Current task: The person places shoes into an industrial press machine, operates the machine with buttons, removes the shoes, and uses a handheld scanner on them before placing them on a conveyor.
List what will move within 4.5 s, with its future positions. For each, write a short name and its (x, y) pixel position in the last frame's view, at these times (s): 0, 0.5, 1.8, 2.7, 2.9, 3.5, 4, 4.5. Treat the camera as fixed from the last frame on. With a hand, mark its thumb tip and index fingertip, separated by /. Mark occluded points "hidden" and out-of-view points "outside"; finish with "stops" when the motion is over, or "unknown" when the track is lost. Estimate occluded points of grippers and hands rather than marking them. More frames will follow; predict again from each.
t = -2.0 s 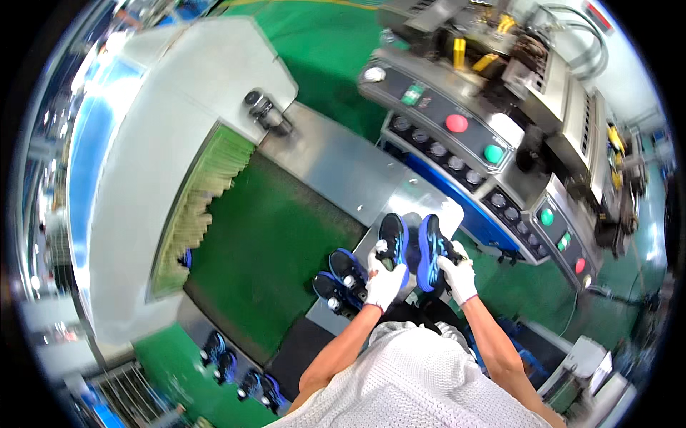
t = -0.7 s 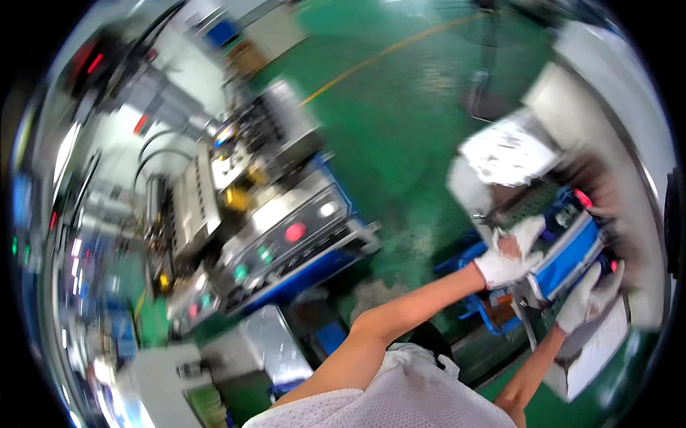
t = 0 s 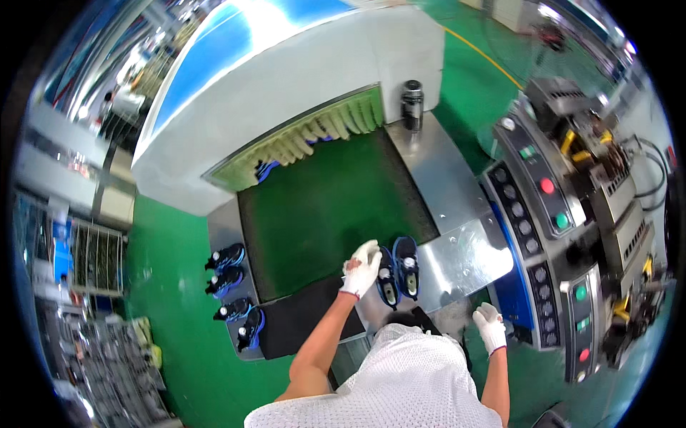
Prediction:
black and blue sneaker: (251, 328) (251, 328) (467, 287) (502, 289) (504, 293) (485, 294) (466, 275) (301, 310)
left hand: (377, 254)/(373, 244) (273, 320)/(258, 317) (486, 262)/(490, 252) (412, 259)/(411, 245) (379, 283)/(380, 265) (381, 275)/(384, 264) (462, 306)/(449, 292) (314, 330)/(307, 329)
right hand: (476, 316)/(484, 306) (459, 261)/(466, 252) (496, 279)/(476, 277) (521, 283)/(499, 279) (521, 288)/(500, 284) (504, 287)/(483, 285) (468, 280)/(464, 274) (436, 279)/(440, 268)

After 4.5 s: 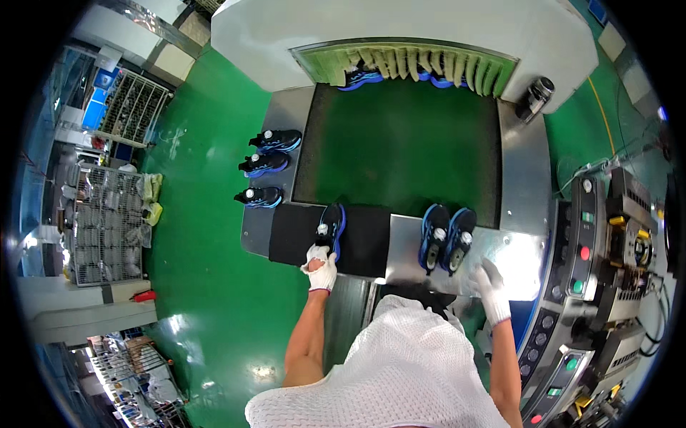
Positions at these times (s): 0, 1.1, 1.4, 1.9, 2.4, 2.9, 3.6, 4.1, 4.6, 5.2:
black and blue sneaker: (259, 197) (361, 186) (401, 237) (396, 241) (403, 242) (418, 258) (362, 247) stops
black and blue sneaker: (264, 163) (264, 163) (264, 163) (264, 163) (264, 163) (264, 163) (264, 163) (273, 167) (357, 173) (471, 252)
left hand: (335, 256)/(329, 251) (331, 206)/(334, 201) (396, 216)/(403, 213) (372, 237)/(374, 229) (388, 213)/(396, 215) (416, 242)/(414, 235) (303, 194)/(293, 183) (264, 168)/(254, 171) (334, 207)/(344, 198) (425, 241)/(445, 237)
right hand: (478, 271)/(483, 263) (439, 210)/(429, 214) (406, 221)/(406, 219) (402, 248)/(416, 234) (433, 238)/(418, 239) (447, 262)/(437, 257) (479, 276)/(479, 275) (488, 292)/(491, 293) (425, 197)/(412, 205) (489, 262)/(464, 242)

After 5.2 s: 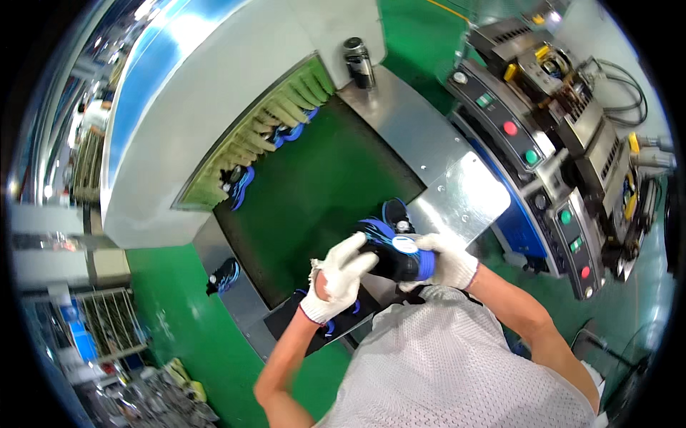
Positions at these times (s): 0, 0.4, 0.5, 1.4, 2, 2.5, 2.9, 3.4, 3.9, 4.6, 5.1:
black and blue sneaker: (394, 253) (424, 245) (432, 241) (476, 231) (438, 217) (431, 219) stops
black and blue sneaker: (223, 276) (223, 276) (223, 276) (223, 276) (223, 276) (230, 276) (262, 231) (431, 280) (466, 289) (483, 297) (465, 220)
left hand: (361, 272)/(370, 257) (384, 232)/(380, 221) (390, 226)/(390, 218) (463, 248)/(452, 227) (287, 290)/(271, 288) (222, 277)/(216, 287) (263, 261)/(267, 255) (397, 267)/(421, 248) (458, 258)/(459, 244) (479, 297)/(483, 280) (461, 284)/(459, 262)
right hand: (421, 240)/(393, 242) (443, 232)/(425, 235) (452, 230)/(432, 231) (485, 232)/(469, 234) (462, 258)/(462, 233) (535, 263)/(538, 269) (454, 244)/(456, 241) (447, 270)/(425, 272) (486, 281)/(459, 282) (492, 307)/(497, 286) (455, 246)/(476, 225)

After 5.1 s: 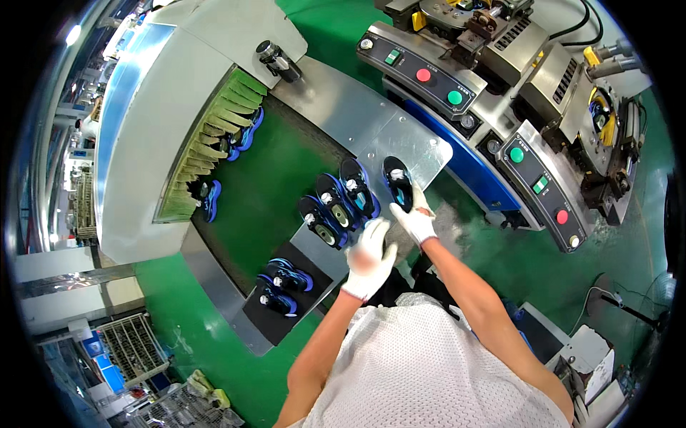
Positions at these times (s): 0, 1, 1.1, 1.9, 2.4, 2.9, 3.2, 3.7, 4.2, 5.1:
black and blue sneaker: (359, 188) (364, 204) (365, 207) (367, 192) (357, 173) (390, 204) (487, 289) (435, 353) (358, 347) (352, 377)
black and blue sneaker: (398, 183) (391, 194) (389, 195) (396, 190) (393, 177) (425, 208) (490, 315) (429, 371) (348, 363) (338, 384)
left hand: (391, 247)/(384, 225) (359, 215)/(362, 198) (358, 218)/(361, 203) (363, 217)/(367, 200) (357, 223)/(356, 204) (347, 165)/(346, 148) (420, 189)/(427, 171) (493, 317)/(507, 313) (506, 396)/(509, 408) outside
right hand: (392, 211)/(414, 186) (397, 213)/(403, 204) (394, 215)/(401, 207) (389, 217)/(392, 208) (363, 210)/(366, 202) (401, 232)/(401, 225) (463, 301)/(471, 297) (434, 353)/(423, 349) (356, 352)/(353, 347) (350, 380)/(346, 370)

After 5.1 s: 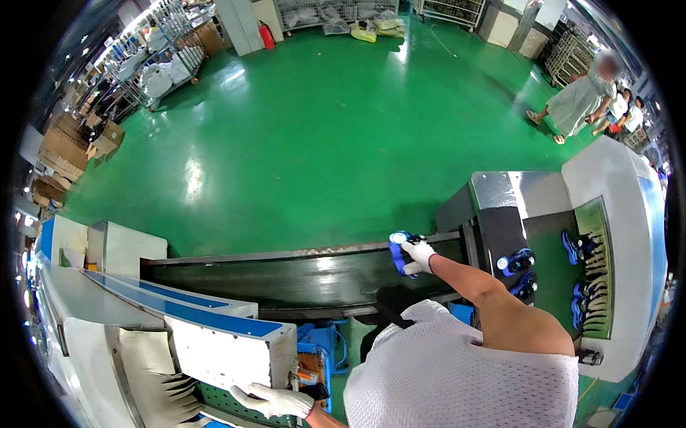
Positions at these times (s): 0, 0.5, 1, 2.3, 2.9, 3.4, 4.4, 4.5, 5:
black and blue sneaker: (402, 253) (403, 216) (367, 178) (193, 184) (79, 260) hidden hidden hidden hidden
black and blue sneaker: (416, 242) (421, 209) (377, 165) (181, 173) (74, 276) hidden hidden hidden hidden
left hand: (248, 385)/(232, 388) (243, 375)/(232, 376) (220, 331)/(216, 347) (380, 371)/(403, 384) (252, 223)/(271, 222) (286, 193)/(302, 194) (330, 174)/(342, 170) (332, 158)/(341, 154) (428, 194)/(430, 196)
right hand: (403, 249)/(407, 246) (404, 212)/(408, 211) (371, 179)/(378, 185) (189, 184)/(193, 181) (112, 261)/(110, 264) (187, 229)/(191, 227) (269, 287)/(270, 286) (299, 284)/(303, 287) (335, 249)/(334, 257)

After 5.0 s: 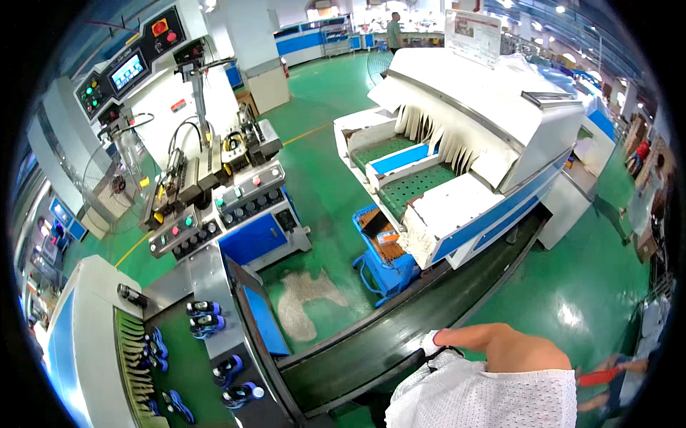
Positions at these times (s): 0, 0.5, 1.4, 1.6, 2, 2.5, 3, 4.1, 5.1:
black and blue sneaker: (177, 407) (177, 407) (177, 407) (177, 407) (177, 407) (180, 404) (172, 379) (264, 159) (240, 153)
black and blue sneaker: (233, 143) (233, 143) hidden hidden hidden hidden hidden (232, 132) (200, 249)
left hand: outside (270, 397)/(262, 391) (277, 348)/(273, 352) (262, 319)/(256, 323) (240, 347)/(236, 352) (182, 408)/(188, 426) (178, 390)/(177, 392) (239, 146)/(230, 148) (197, 247)/(192, 252)
right hand: (425, 354)/(422, 349) (360, 364)/(366, 359) (336, 256)/(338, 260) (339, 250)/(341, 252) (303, 238)/(307, 240) (271, 235)/(277, 233) (223, 273)/(226, 271) (262, 186)/(265, 175) (240, 154)/(247, 153)

